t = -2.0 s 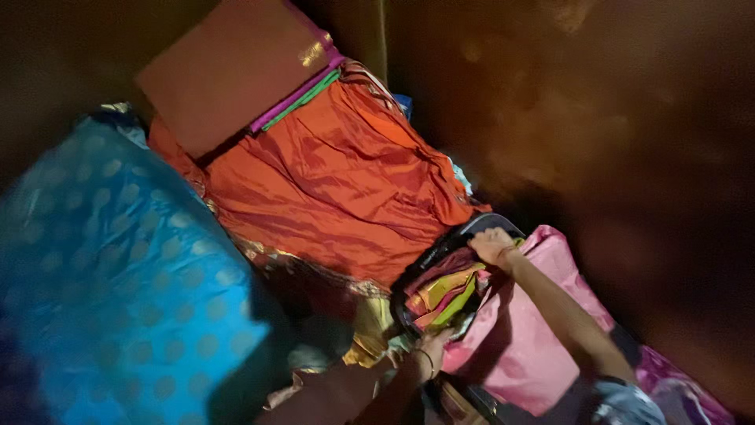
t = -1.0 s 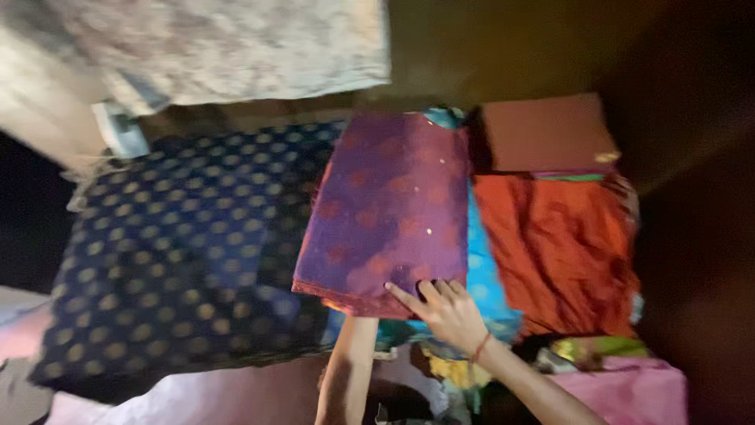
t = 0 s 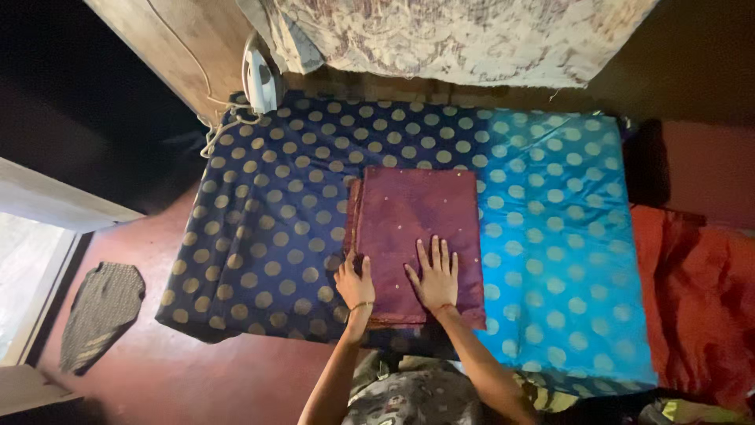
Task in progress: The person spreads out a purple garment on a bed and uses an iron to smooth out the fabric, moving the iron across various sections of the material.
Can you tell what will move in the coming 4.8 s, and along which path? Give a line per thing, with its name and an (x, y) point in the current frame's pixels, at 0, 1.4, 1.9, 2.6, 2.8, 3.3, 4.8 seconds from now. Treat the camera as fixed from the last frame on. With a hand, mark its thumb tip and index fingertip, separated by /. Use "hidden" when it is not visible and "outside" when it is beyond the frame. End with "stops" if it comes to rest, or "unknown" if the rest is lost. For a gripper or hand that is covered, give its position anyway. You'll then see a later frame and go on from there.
purple sari with gold border: (418, 246) (315, 194) (312, 224) (380, 222) (379, 219) (370, 226) (420, 236)
left hand: (368, 261)/(352, 253) (254, 174)/(251, 177) (246, 229)/(228, 227) (280, 217)/(266, 210) (284, 224)/(257, 225) (277, 239)/(252, 235) (400, 290)/(401, 253)
right hand: (406, 267)/(421, 240) (391, 287)/(397, 257) (425, 257)/(427, 244) (444, 309)/(454, 286) (482, 265)/(517, 272) (476, 220)/(479, 218) (526, 231)/(531, 221)

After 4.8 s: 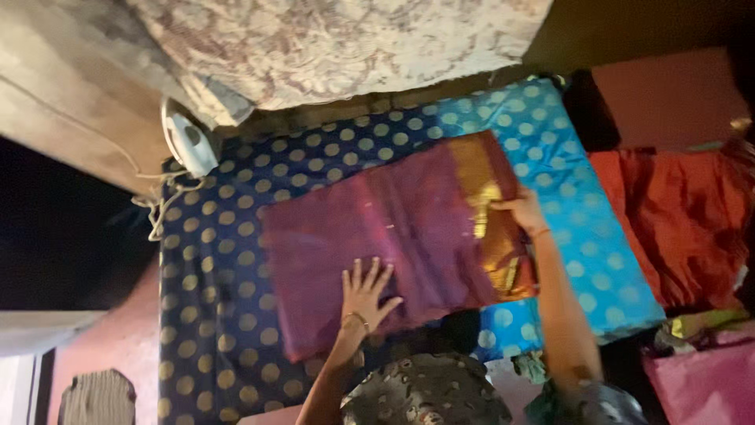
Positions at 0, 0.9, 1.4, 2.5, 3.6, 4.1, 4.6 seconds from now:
purple sari with gold border: (399, 240) (419, 236) (403, 242) (405, 244) (400, 229) (300, 265) (356, 251)
left hand: (400, 300)/(388, 264) (437, 307)/(426, 265) (457, 322)/(445, 273) (359, 236)/(357, 228) (339, 251)/(332, 242) (162, 362)/(171, 343) (229, 321)/(234, 329)
right hand: (493, 202)/(494, 192) (471, 230)/(494, 206) (490, 250)/(513, 240) (391, 264)/(392, 240) (478, 162)/(462, 160) (207, 340)/(194, 321) (399, 257)/(417, 226)

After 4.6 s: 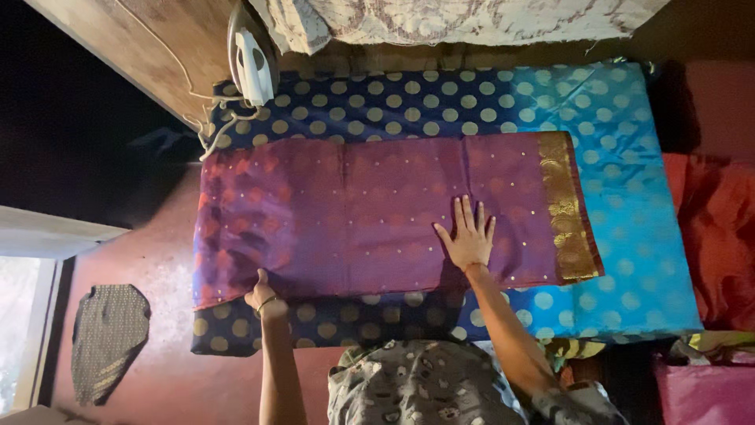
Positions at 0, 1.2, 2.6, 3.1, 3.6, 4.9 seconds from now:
purple sari with gold border: (389, 215) (416, 217) (490, 215) (426, 218) stops
white corded electric iron: (252, 59) (252, 59) (252, 59) (252, 59) (252, 59) (151, 56)
left hand: (257, 265)/(260, 274) (405, 265)/(407, 265) (270, 244)/(267, 240) (286, 230)/(272, 209) (312, 245)/(291, 220) (222, 215)/(199, 211)
right hand: (438, 227)/(460, 199) (643, 187)/(686, 202) (368, 287)/(356, 266) (344, 258)/(352, 234) (349, 210)/(355, 192) (258, 98)/(270, 81)

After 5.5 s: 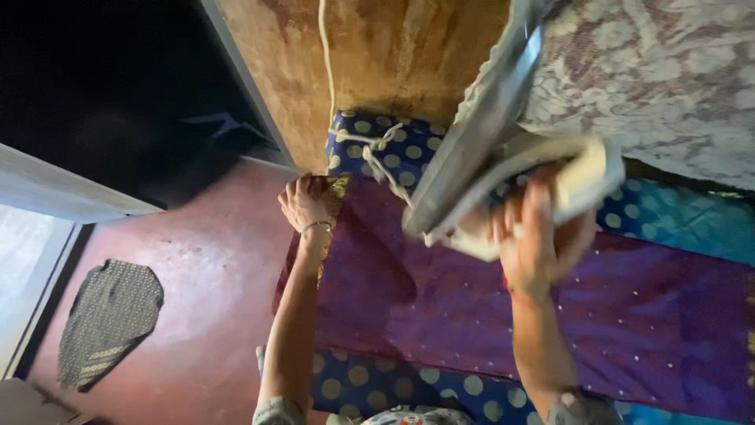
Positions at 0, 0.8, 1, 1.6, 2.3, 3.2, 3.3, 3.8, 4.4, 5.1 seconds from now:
white corded electric iron: (513, 159) (487, 316) (453, 305) (435, 258) (437, 260) (427, 254) (428, 247) (414, 300) (414, 288) (416, 293)
left hand: (323, 187)/(318, 184) (264, 279)/(280, 272) (271, 290)/(290, 281) (349, 293)/(328, 258) (356, 287)/(364, 276) (354, 295)/(351, 268) (354, 294)/(351, 267) (270, 25)/outside outside (274, 21)/outside
right hand: (541, 196)/(552, 182) (479, 282)/(479, 275) (449, 271)/(458, 268) (445, 232)/(458, 235) (443, 237)/(455, 239) (434, 231)/(446, 238) (434, 225)/(446, 232) (423, 285)/(435, 283) stops

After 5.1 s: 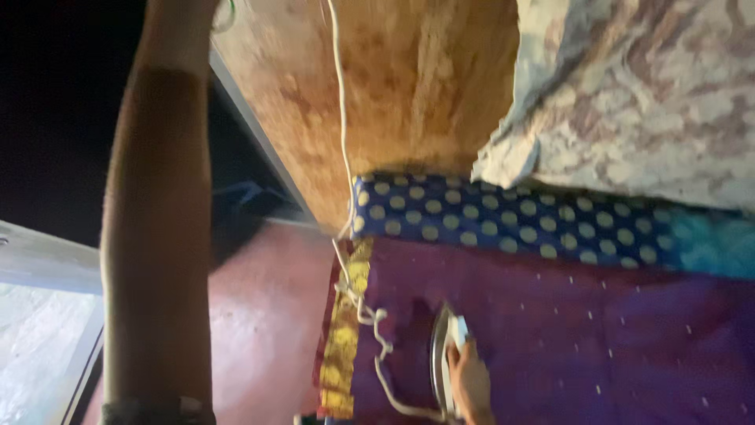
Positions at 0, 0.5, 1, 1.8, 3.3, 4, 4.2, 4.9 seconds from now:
white corded electric iron: (449, 358) (451, 286) (446, 363) (444, 312) (426, 366) (415, 327) (418, 324) (411, 336)
left hand: (293, 112)/(269, 83) (380, 373)/(357, 343) (393, 355)/(381, 327) (386, 351)/(383, 335) (366, 264)/(358, 251) (350, 237)/(351, 226) (343, 271)/(331, 244) (379, 383)/(364, 382)
right hand: (452, 344)/(464, 343) (454, 265)/(466, 268) (449, 341)/(464, 340) (444, 296)/(462, 290) (422, 381)/(429, 351) (410, 346)/(417, 315) (415, 347)/(426, 315) (405, 350)/(420, 338)

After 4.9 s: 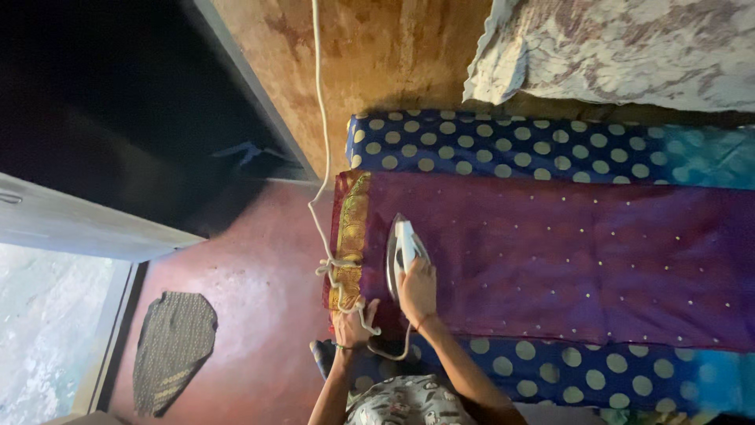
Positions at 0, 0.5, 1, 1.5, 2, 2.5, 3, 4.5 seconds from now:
white corded electric iron: (406, 259) (410, 200) (414, 256) (405, 219) (405, 257) (401, 217) (392, 227) (394, 269)
left hand: (378, 303)/(364, 303) (386, 283)/(361, 252) (310, 278)/(308, 273) (357, 285)/(345, 272) (368, 289)/(348, 267) (372, 290)/(345, 268) stops
right hand: (401, 271)/(415, 259) (405, 206)/(423, 185) (412, 268)/(428, 236) (403, 225)/(414, 193) (403, 268)/(414, 235) (397, 221)/(408, 189) (390, 231)/(400, 200) (394, 281)/(401, 248)

